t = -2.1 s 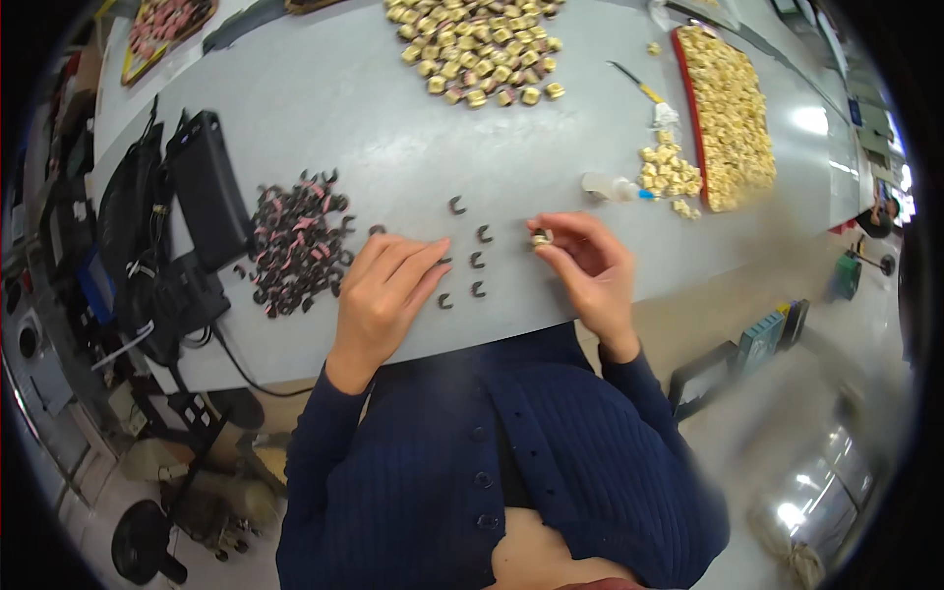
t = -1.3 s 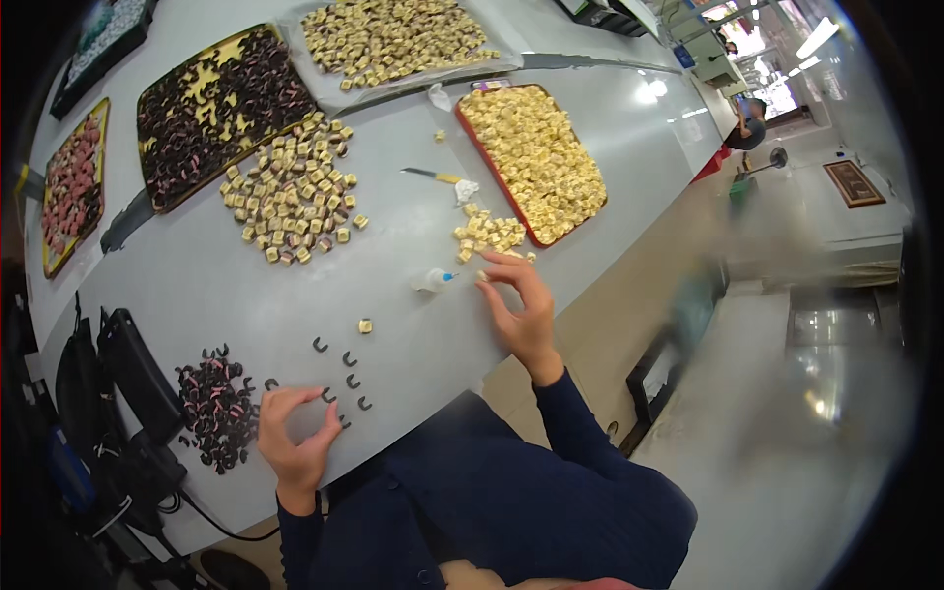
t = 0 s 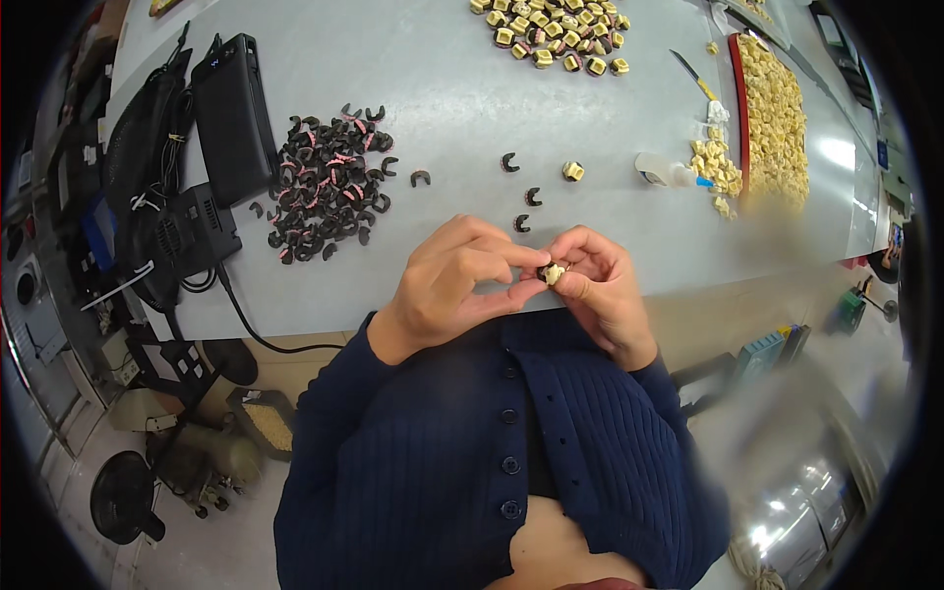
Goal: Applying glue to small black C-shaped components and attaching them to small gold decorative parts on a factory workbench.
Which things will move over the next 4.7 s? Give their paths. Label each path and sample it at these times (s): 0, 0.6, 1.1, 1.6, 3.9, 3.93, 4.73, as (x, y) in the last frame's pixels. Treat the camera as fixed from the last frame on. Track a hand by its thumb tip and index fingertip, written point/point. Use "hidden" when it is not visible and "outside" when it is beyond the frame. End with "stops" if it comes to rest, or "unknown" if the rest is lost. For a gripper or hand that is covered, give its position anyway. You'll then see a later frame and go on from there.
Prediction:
gold decorative part: (553, 273) (609, 195) (611, 175) stops
gold decorative part: hidden hidden hidden hidden (565, 280) (565, 280) (609, 201)
black C-shaped component: (543, 273) (608, 198) hidden hidden hidden hidden hidden
black C-shaped component: (479, 262) (477, 259) (477, 258) (476, 258) (551, 281) (552, 282) hidden
left hand: (535, 286)/(500, 271) (469, 271)/(456, 265) (465, 269)/(453, 264) (465, 268)/(454, 263) (543, 291)/(519, 281) (543, 290)/(523, 280) (504, 269)/(509, 254)
right hand: (554, 281)/(546, 250) (600, 211)/(608, 181) (759, 295)/(684, 195) (745, 274)/(666, 188) (565, 288)/(550, 255) (565, 289)/(550, 254) (607, 225)/(630, 194)

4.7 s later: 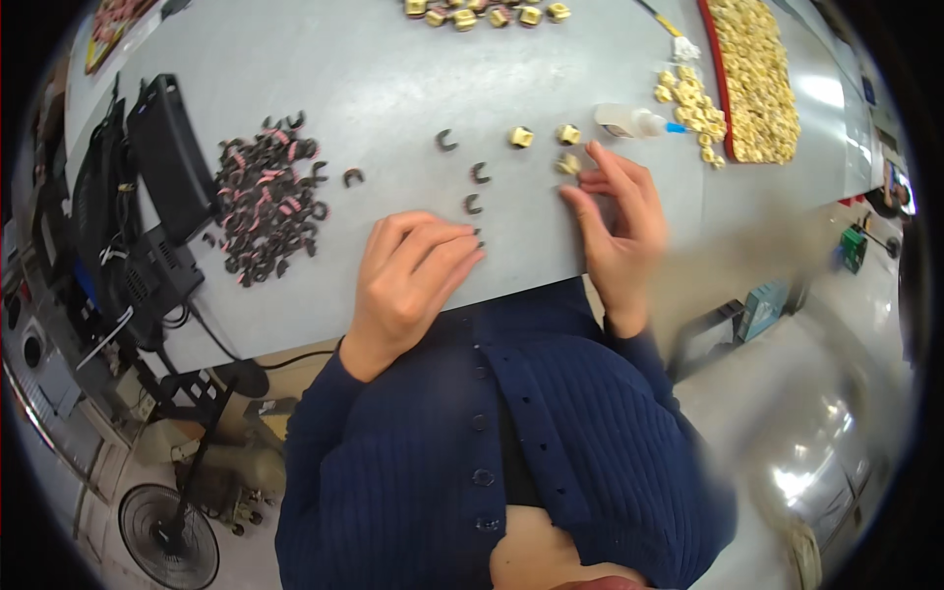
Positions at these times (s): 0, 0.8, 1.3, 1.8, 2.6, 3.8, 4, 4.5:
gold decorative part: (568, 164) (555, 157) (555, 157) (555, 157) (555, 157) (564, 162) (533, 220) (511, 242)
gold decorative part: hidden hidden (670, 202) (525, 261) (526, 272) (590, 174) (600, 158) (600, 158)
black C-shaped component: (476, 237) (471, 243) (469, 255) (502, 263) (512, 274) hidden hidden hidden
left hand: (466, 255)/(465, 240) (463, 251)/(458, 243) (467, 261)/(450, 258) (504, 271)/(475, 265) (510, 287)/(480, 277) (485, 251)/(482, 231) (514, 248)/(503, 202) (515, 265)/(499, 220)
right hand: (575, 190)/(593, 151) (679, 120)/(685, 102) (662, 200)/(675, 176) (524, 267)/(516, 242) (528, 274)/(513, 252) (568, 184)/(566, 146) (533, 221)/(545, 196) (522, 255)/(534, 226)

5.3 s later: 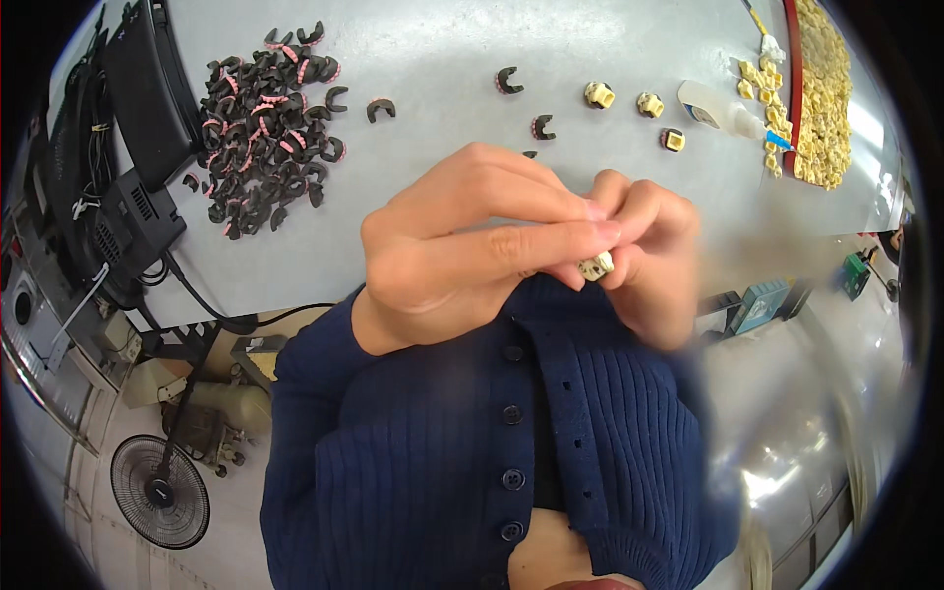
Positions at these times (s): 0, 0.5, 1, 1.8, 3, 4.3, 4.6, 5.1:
gold decorative part: (594, 265) (587, 240) (622, 106) stops
gold decorative part: hidden hidden hidden (790, 212) (666, 203) (652, 138) stops
gold decorative part: hidden hidden hidden hidden hidden (667, 220) (613, 222) (616, 235)
black C-shaped component: (529, 153) (529, 153) (529, 153) (525, 167) (657, 189) hidden hidden hidden
black C-shaped component: (541, 128) (541, 128) (541, 128) (541, 128) (546, 125) (578, 204) (585, 218) (586, 232)
left hand: (561, 245)/(600, 231) (558, 228)/(579, 202) (518, 185)/(538, 141) (509, 176)/(523, 145) (535, 164)/(545, 131) (561, 206)/(573, 171) (571, 221)/(578, 194) (575, 239)/(598, 209)
right hand: (594, 278)/(600, 236) (588, 248)/(612, 225) (647, 152)/(671, 145) (760, 207)/(778, 185) (642, 217)/(638, 168) (648, 230)/(659, 190) (605, 227)/(602, 188) (602, 235)/(586, 194)

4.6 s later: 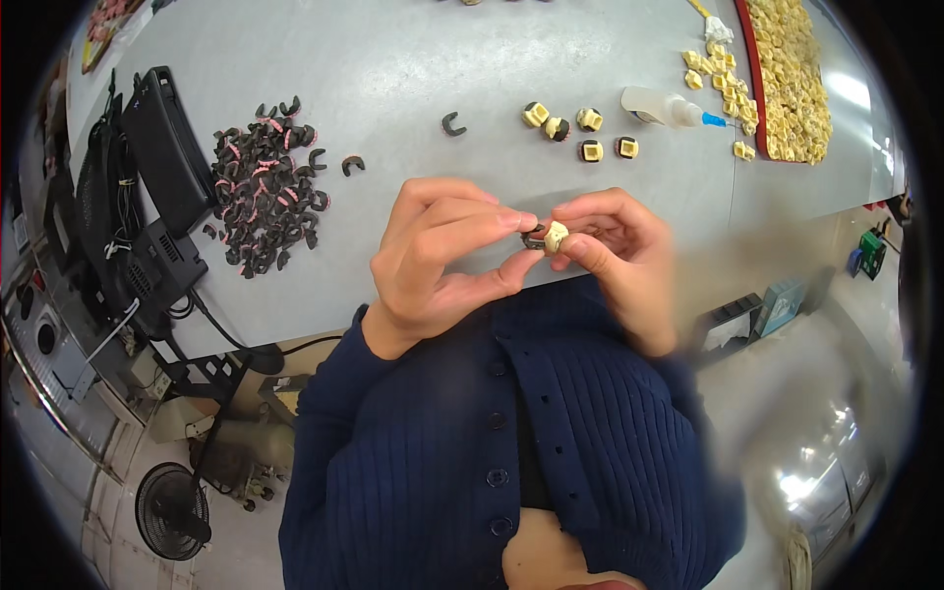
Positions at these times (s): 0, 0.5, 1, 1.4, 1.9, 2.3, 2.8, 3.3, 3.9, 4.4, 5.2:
gold decorative part: (556, 236) (556, 247) (628, 188) (620, 105) stops
gold decorative part: hidden hidden hidden (748, 148) (739, 146) (603, 224) (567, 234) (610, 206) (621, 130) stops
black C-shaped component: (534, 236) (541, 249) (636, 188) hidden hidden hidden hidden hidden hidden hidden hidden
black C-shaped component: (453, 124) (453, 124) (453, 124) (457, 132) (497, 175) (552, 230) (550, 235) (601, 195) hidden hidden hidden
left hand: (529, 241)/(511, 216) (537, 256)/(532, 226) (463, 147)/(465, 111) (449, 151)/(443, 116) (486, 181)/(463, 151) (541, 236)/(525, 218) (545, 245)/(517, 228) (523, 214)/(517, 190) (360, 178)/(365, 148) (299, 210)/(425, 144) (578, 338)/(584, 270)
right hand: (561, 242)/(556, 206) (559, 249)/(542, 215) (617, 194)/(614, 163) (636, 165)/(667, 136) (729, 153)/(742, 146) (601, 239)/(602, 201) (569, 239)/(557, 205) (618, 214)/(580, 170) (630, 179)/(649, 123) (749, 211)/(656, 134) (728, 326)/(597, 239)

